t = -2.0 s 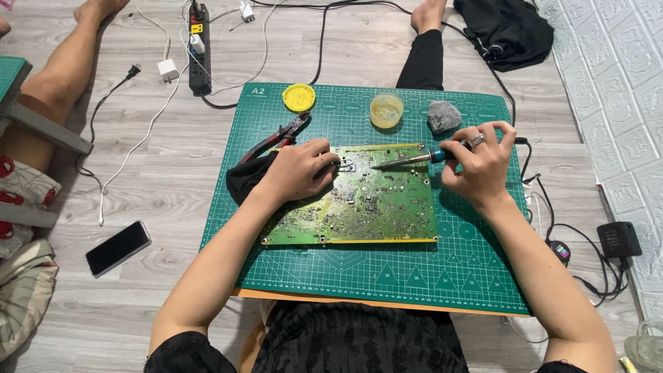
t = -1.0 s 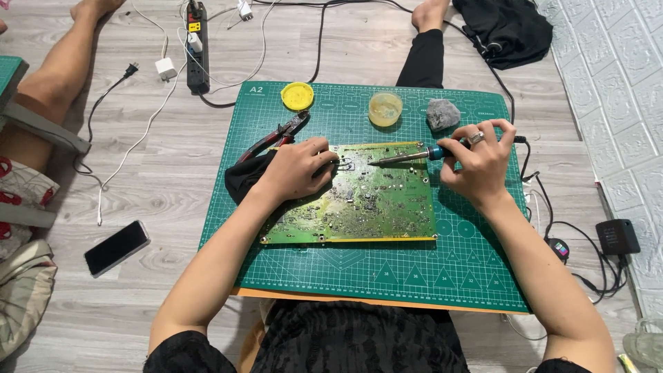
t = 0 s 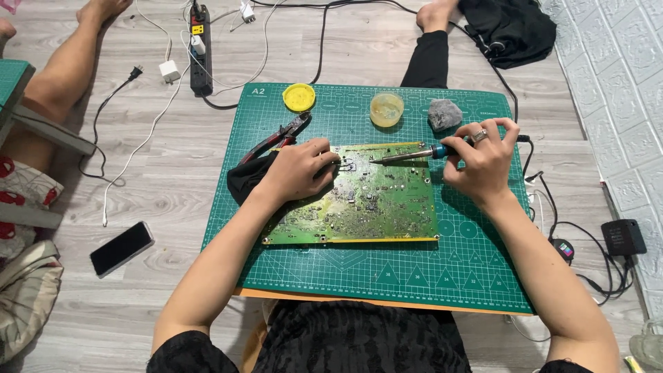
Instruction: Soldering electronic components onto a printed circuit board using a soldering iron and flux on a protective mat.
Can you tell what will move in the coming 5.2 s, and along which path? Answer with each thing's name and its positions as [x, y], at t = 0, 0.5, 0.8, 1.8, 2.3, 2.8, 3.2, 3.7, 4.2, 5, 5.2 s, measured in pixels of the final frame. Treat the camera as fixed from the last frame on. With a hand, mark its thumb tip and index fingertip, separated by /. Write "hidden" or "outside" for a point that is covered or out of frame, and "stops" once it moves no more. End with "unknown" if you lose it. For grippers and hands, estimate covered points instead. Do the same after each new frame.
soldering iron with teal handle: [440, 151] [440, 151] [440, 154] [440, 153] [440, 155] [441, 155] [454, 140] [437, 149] [429, 151] [437, 147] [443, 143]
right hand: [459, 153]/[446, 143] [460, 153]/[445, 143] [461, 155]/[446, 144] [460, 154]/[446, 145] [455, 153]/[445, 145] [454, 155]/[445, 146] [467, 140]/[456, 121] [453, 147]/[437, 139] [448, 141]/[430, 140] [454, 144]/[447, 133] [463, 141]/[454, 133]

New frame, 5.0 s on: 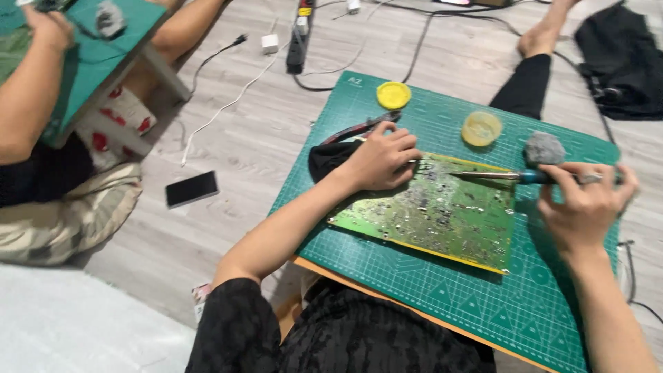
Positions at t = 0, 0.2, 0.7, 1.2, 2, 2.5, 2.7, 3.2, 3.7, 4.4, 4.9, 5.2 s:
soldering iron with teal handle: [530, 177] [536, 175] [528, 177] [533, 185] [534, 178] [532, 179] [531, 177] [533, 176] [534, 175] [544, 175] stops
right hand: [551, 180]/[548, 166] [561, 179]/[553, 167] [554, 182]/[541, 167] [542, 190]/[541, 168] [548, 181]/[544, 163] [542, 180]/[541, 167] [540, 179]/[540, 166] [545, 180]/[544, 167] stops

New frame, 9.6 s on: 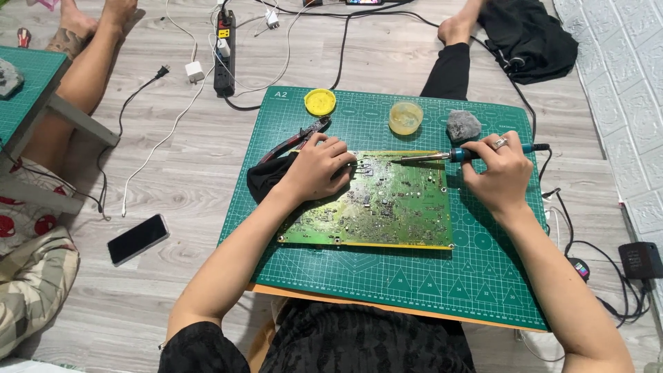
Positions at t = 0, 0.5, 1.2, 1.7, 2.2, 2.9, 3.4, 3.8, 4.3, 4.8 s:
right hand: [470, 155]/[466, 148] [467, 155]/[464, 148] [471, 157]/[467, 149] [471, 155]/[466, 144] [477, 160]/[473, 148] stops

